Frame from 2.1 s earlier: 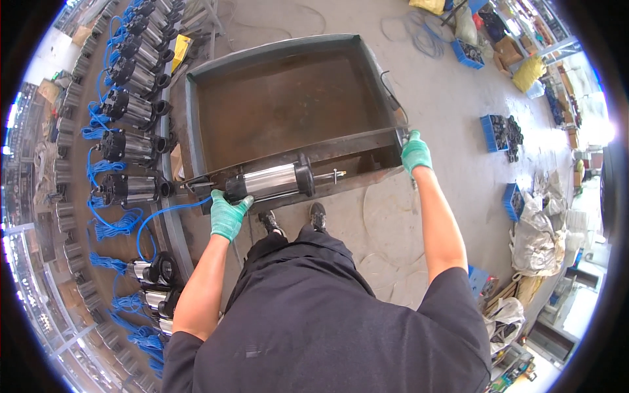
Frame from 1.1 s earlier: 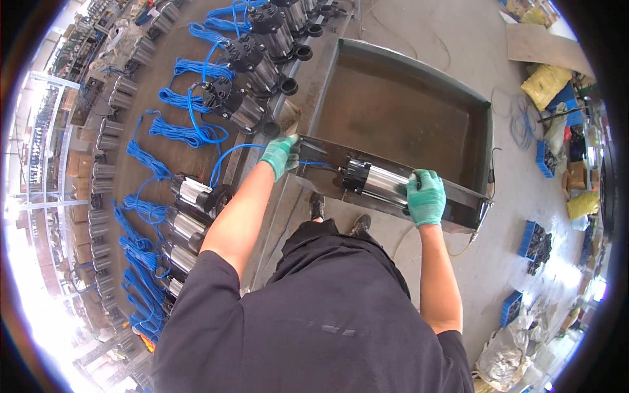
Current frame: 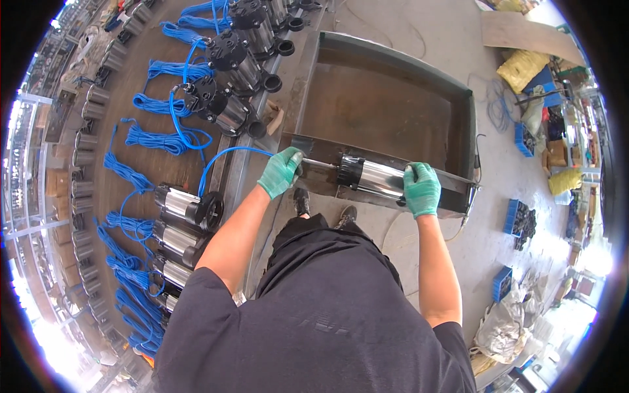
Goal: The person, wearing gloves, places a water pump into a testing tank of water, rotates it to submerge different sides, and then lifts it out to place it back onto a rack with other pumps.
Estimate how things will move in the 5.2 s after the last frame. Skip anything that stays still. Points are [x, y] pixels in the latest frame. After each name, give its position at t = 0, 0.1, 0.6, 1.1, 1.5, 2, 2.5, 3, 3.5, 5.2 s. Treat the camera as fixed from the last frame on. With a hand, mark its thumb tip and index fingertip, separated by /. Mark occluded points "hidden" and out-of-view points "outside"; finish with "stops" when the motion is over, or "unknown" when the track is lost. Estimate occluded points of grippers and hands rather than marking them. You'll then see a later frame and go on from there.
left hand: [301, 152]/[304, 158] [302, 153]/[304, 162] [306, 165]/[310, 148] [309, 168]/[310, 150] [303, 167]/[308, 150] [309, 170]/[311, 163] [318, 160]/[300, 173] [311, 163]/[309, 151] [309, 167]/[309, 159] [295, 167]/[298, 161]

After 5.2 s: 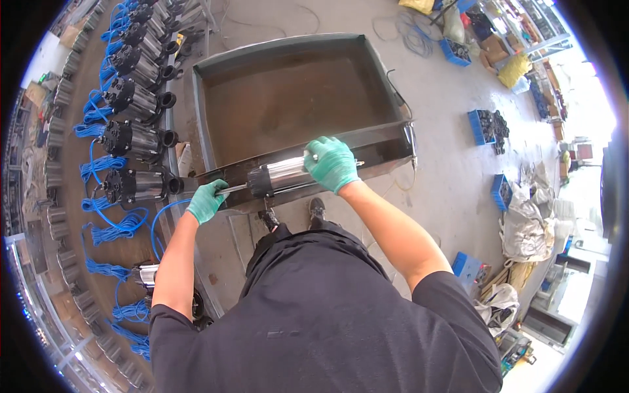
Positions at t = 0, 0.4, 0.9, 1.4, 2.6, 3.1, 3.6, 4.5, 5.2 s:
metal air nozzle with hose: [411, 140] [411, 140] [405, 138] [291, 192] [214, 215] [214, 217] [233, 214] [412, 137] [415, 137]
left hand: [228, 197]/[228, 191] [222, 193]/[218, 179] [221, 205]/[203, 191] [292, 185]/[279, 165] [209, 182]/[217, 191] [211, 182]/[219, 192] [207, 190]/[214, 189] [206, 210]/[202, 204] [190, 214]/[186, 209]
right hand: [309, 152]/[313, 152] [307, 152]/[310, 150] [398, 150]/[397, 152] [296, 210]/[293, 196] [320, 154]/[317, 151] [319, 157]/[316, 152] [327, 167]/[319, 157] [411, 151]/[417, 150] [333, 159]/[329, 156]

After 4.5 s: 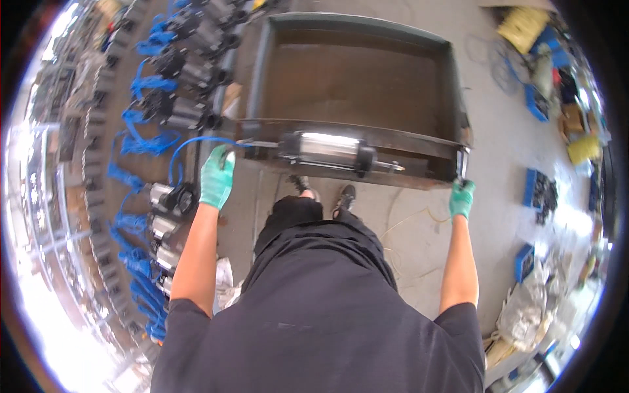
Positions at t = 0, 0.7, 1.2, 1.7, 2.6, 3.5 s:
steel and black water pump with blue cable: [327, 151] [331, 152] [383, 101] [355, 98] [343, 98] [343, 98]
metal T-handle test fitting: [258, 143] [261, 142] [314, 84] [307, 95] [295, 99] [295, 99]
left hand: [232, 155]/[230, 149] [218, 154]/[216, 149] [268, 119]/[263, 120] [285, 103]/[279, 113] [279, 104]/[273, 115] [274, 105]/[266, 116]
right hand: [457, 179]/[463, 181] [372, 152]/[370, 148] [421, 98]/[423, 94] [381, 95]/[382, 85] [427, 115]/[432, 118] [428, 116]/[432, 126]

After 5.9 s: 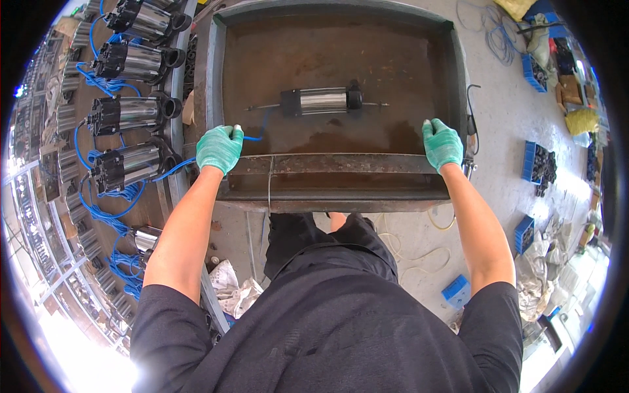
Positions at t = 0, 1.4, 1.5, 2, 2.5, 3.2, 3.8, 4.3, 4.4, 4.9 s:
steel and black water pump with blue cable: [321, 100] [321, 100] [321, 100] [336, 99] [327, 104] [319, 110] [322, 110] stops
metal T-handle test fitting: [375, 104] [375, 104] [375, 104] [381, 104] [373, 118] [364, 130] [367, 130] [364, 131] [366, 131] [369, 129]
left hand: [239, 126]/[232, 138] [241, 125]/[236, 124] [252, 118]/[248, 113] [346, 91]/[343, 90] [334, 107]/[324, 102] [320, 116]/[314, 113] [324, 117]/[316, 113] [320, 115]/[313, 112] [321, 115]/[314, 112] [327, 115]/[319, 113]

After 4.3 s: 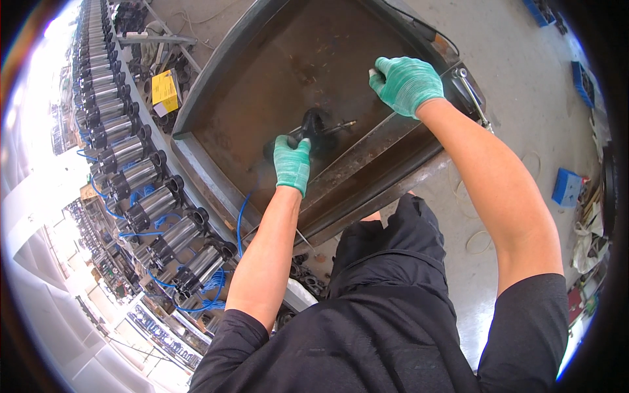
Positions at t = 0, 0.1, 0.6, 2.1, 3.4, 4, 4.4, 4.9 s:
steel and black water pump with blue cable: [302, 135] [303, 134] [301, 134] [309, 229] [323, 215] stops
metal T-handle test fitting: hidden hidden hidden [259, 263] [286, 231] [285, 236] [284, 238] [282, 242]
metal T-handle test fitting: [342, 127] [344, 126] [341, 125] [384, 169] hidden hidden hidden hidden
left hand: [304, 140]/[296, 143] [305, 139]/[296, 143] [306, 138]/[298, 142] [363, 206]/[350, 214] [273, 224]/[285, 231] [276, 229]/[283, 232] [280, 239]/[276, 230] [283, 245]/[272, 232]
right hand: [376, 71]/[387, 74] [378, 71]/[390, 75] [377, 70]/[389, 74] [388, 172]/[382, 166] [321, 192]/[323, 181] unknown

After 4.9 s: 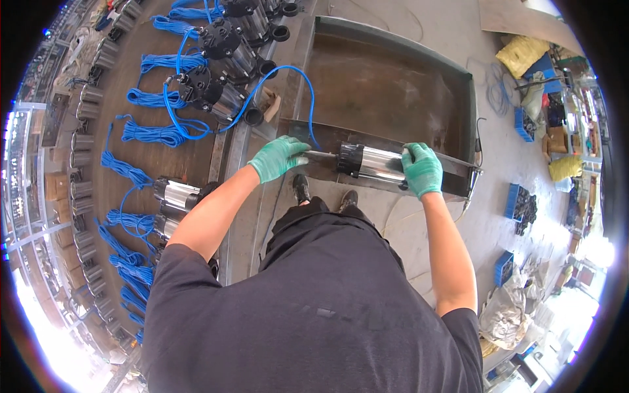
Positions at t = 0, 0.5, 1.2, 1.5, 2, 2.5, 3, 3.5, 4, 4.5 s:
metal T-handle test fitting: [317, 154] [318, 154] [285, 145] [289, 132] stops
left hand: [307, 158]/[305, 142] [306, 151]/[306, 141] [270, 134]/[272, 148] [278, 123]/[275, 138] [319, 105]/[315, 103] [352, 160]/[343, 140] [352, 169]/[343, 139] stops

